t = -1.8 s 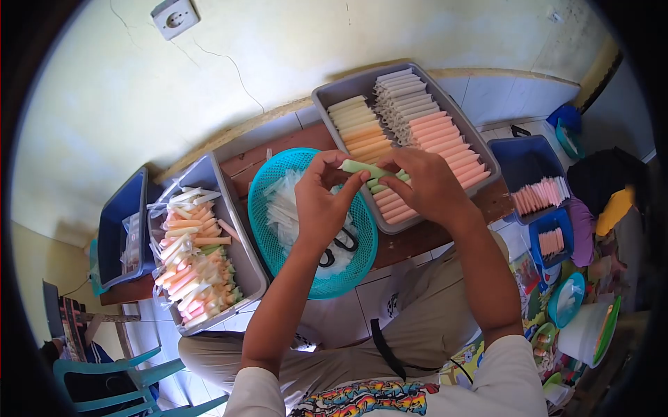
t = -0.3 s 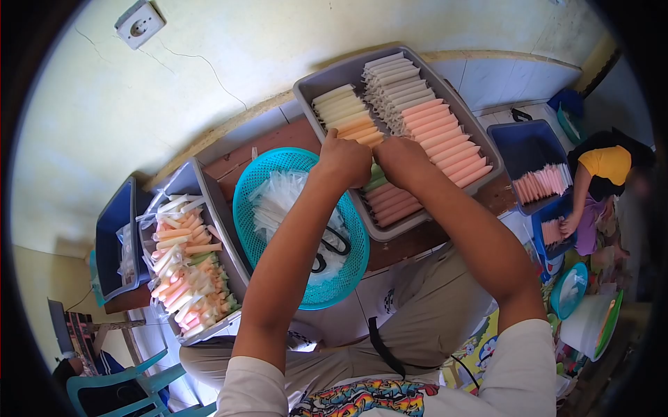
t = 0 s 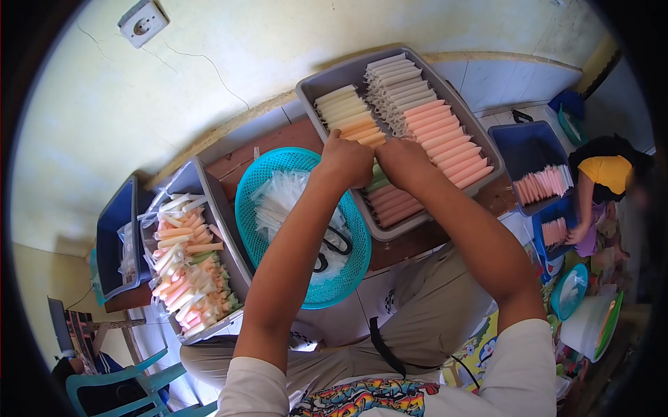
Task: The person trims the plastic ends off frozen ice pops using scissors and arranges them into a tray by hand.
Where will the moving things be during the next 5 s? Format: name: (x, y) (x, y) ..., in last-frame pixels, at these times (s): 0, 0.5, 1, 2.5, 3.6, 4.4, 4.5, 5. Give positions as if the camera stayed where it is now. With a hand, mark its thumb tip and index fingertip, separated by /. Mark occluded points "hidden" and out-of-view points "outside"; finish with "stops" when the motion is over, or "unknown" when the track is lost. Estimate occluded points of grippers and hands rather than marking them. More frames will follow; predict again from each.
left hand: (360, 168)/(354, 172) (359, 170)/(353, 173) (358, 170)/(354, 172) (359, 174)/(358, 173) (366, 169)/(360, 172) (366, 167)/(360, 171) (365, 168)/(359, 171) (368, 189)/(362, 184)
right hand: (386, 161)/(385, 163) (389, 160)/(384, 162) (392, 162)/(384, 161) (392, 168)/(389, 167) (400, 169)/(397, 168) (404, 180)/(402, 177) stops

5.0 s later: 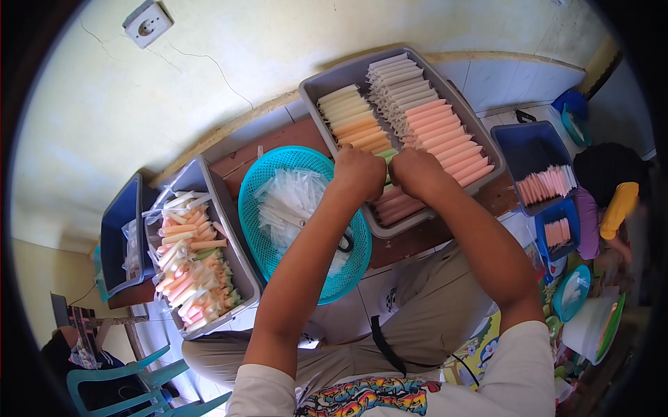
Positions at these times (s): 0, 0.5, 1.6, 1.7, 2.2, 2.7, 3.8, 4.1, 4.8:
right hand: (402, 176)/(401, 176) (404, 176)/(401, 175) (404, 175)/(401, 174) (404, 175)/(401, 175) (402, 175)/(400, 175) (405, 179)/(402, 175) (407, 192)/(404, 189) (410, 186)/(405, 187) (408, 198)/(406, 199)

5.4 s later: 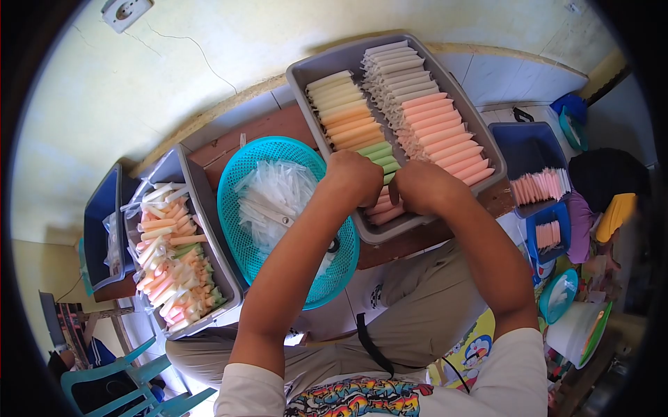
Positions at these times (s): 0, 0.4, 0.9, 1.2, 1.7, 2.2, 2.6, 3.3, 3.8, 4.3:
left hand: (365, 203)/(360, 189) (365, 200)/(361, 188) (364, 200)/(362, 190) (364, 190)/(362, 187) (366, 185)/(362, 184) (372, 187)/(370, 188) (374, 188)/(373, 186) (375, 185)/(372, 183) (370, 196)/(363, 185) (377, 211)/(374, 201)
right hand: (403, 201)/(403, 201) (412, 199)/(410, 198) (405, 192)/(406, 182) (406, 195)/(408, 182) (402, 190)/(403, 184) (409, 207)/(402, 207) (406, 209)/(403, 209) (407, 199)/(403, 202) (409, 201)/(411, 196) (414, 198)/(410, 199)

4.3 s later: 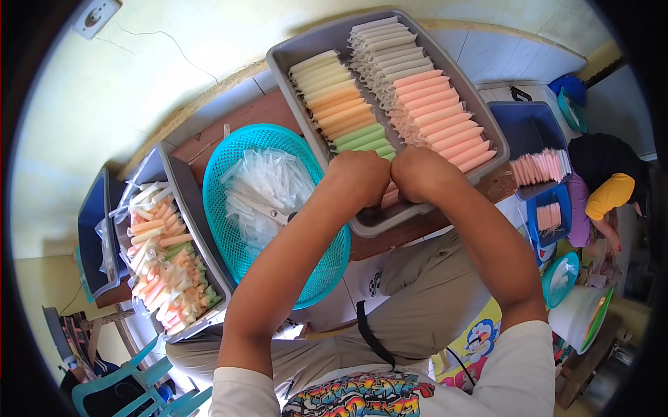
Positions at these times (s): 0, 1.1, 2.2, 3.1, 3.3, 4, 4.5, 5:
left hand: (371, 199)/(367, 187) (371, 184)/(370, 180) (362, 185)/(366, 182) (364, 179)/(363, 180) (365, 181)/(364, 181) (368, 185)/(364, 187) (371, 193)/(368, 185) (372, 197)/(371, 186)
right hand: (410, 183)/(406, 185) (411, 176)/(405, 173) (405, 158)/(395, 155) (403, 161)/(400, 159) (403, 163)/(400, 162) (411, 169)/(393, 164) (405, 184)/(406, 179) (405, 190)/(405, 193)

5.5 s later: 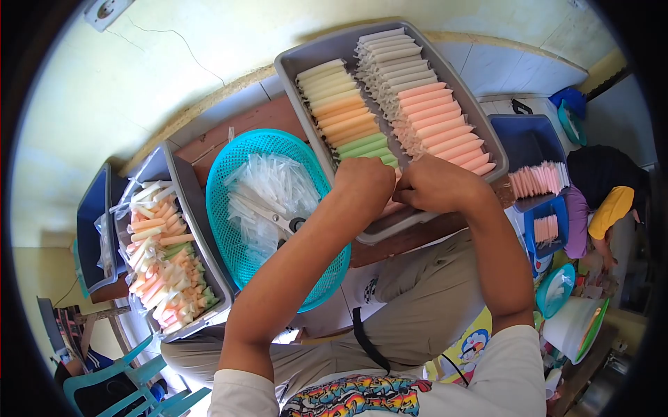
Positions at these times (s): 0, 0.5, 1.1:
left hand: (373, 192)/(373, 188) (346, 163)/(349, 152) (254, 191)/(250, 178)
right hand: (404, 198)/(406, 198) (388, 153)/(380, 130) (297, 196)/(280, 156)

